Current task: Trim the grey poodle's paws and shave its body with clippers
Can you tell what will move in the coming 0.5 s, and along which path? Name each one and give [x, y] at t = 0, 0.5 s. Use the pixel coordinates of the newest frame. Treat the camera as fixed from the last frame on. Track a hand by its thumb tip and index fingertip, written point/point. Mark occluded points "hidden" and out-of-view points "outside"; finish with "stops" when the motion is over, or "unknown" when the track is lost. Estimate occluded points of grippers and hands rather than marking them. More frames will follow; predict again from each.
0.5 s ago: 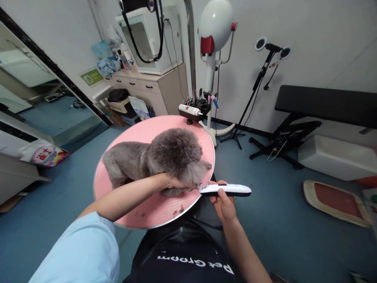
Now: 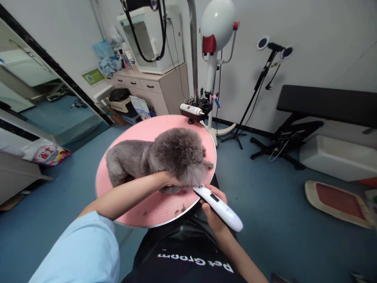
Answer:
white cordless pet clipper: [219, 208] [232, 213]
right hand: [204, 203]/[212, 192] [219, 209]/[224, 197]

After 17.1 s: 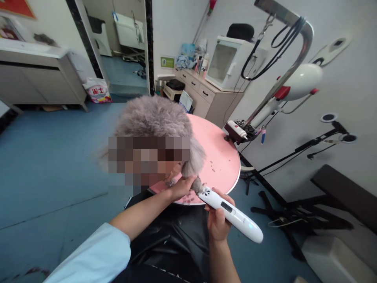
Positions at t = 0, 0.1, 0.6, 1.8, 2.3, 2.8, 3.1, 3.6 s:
white cordless pet clipper: [231, 214] [227, 212] [223, 204] [221, 192] [219, 192] [221, 195] [226, 205] [230, 236]
grey poodle: [154, 143] [154, 142] [159, 143] [161, 147] [164, 144] [164, 143] [164, 143] hidden
left hand: [197, 173]/[199, 183] [196, 174]/[198, 185] [192, 174]/[193, 184] [192, 176]/[191, 189] [194, 177]/[189, 190] [192, 178]/[193, 190] [192, 178]/[193, 191] unknown
right hand: [220, 208]/[222, 196] [218, 209]/[220, 196] [217, 203]/[217, 191] [221, 190]/[212, 186] [220, 188]/[210, 185] [221, 191]/[212, 187] [215, 200]/[217, 194] [213, 219]/[223, 214]

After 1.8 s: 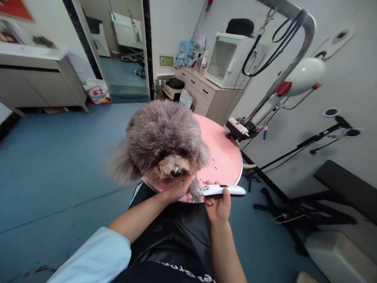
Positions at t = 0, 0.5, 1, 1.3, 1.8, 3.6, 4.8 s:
white cordless pet clipper: [224, 190] [222, 190] [224, 192] [229, 202] [235, 233] [233, 228] [231, 223]
grey poodle: [163, 146] [166, 143] [167, 142] [167, 142] hidden [165, 140] [163, 138]
right hand: [224, 188]/[215, 184] [223, 186]/[213, 183] [224, 189]/[215, 185] [219, 198]/[220, 192] [216, 217]/[226, 212] [220, 218]/[223, 208] [222, 218]/[222, 207]

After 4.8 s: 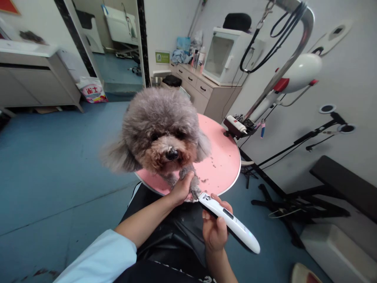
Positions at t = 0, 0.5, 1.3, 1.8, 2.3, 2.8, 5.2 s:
white cordless pet clipper: [230, 221] [228, 212] [227, 215] [222, 216] [225, 234] [229, 201] [230, 208]
grey poodle: [160, 137] [160, 137] [163, 136] [166, 136] [167, 136] [168, 137] [169, 144]
right hand: [221, 216]/[221, 205] [219, 207]/[218, 197] [213, 209]/[217, 199] [207, 213]/[213, 198] [204, 219]/[212, 213] [214, 208]/[214, 193] [224, 201]/[219, 194]

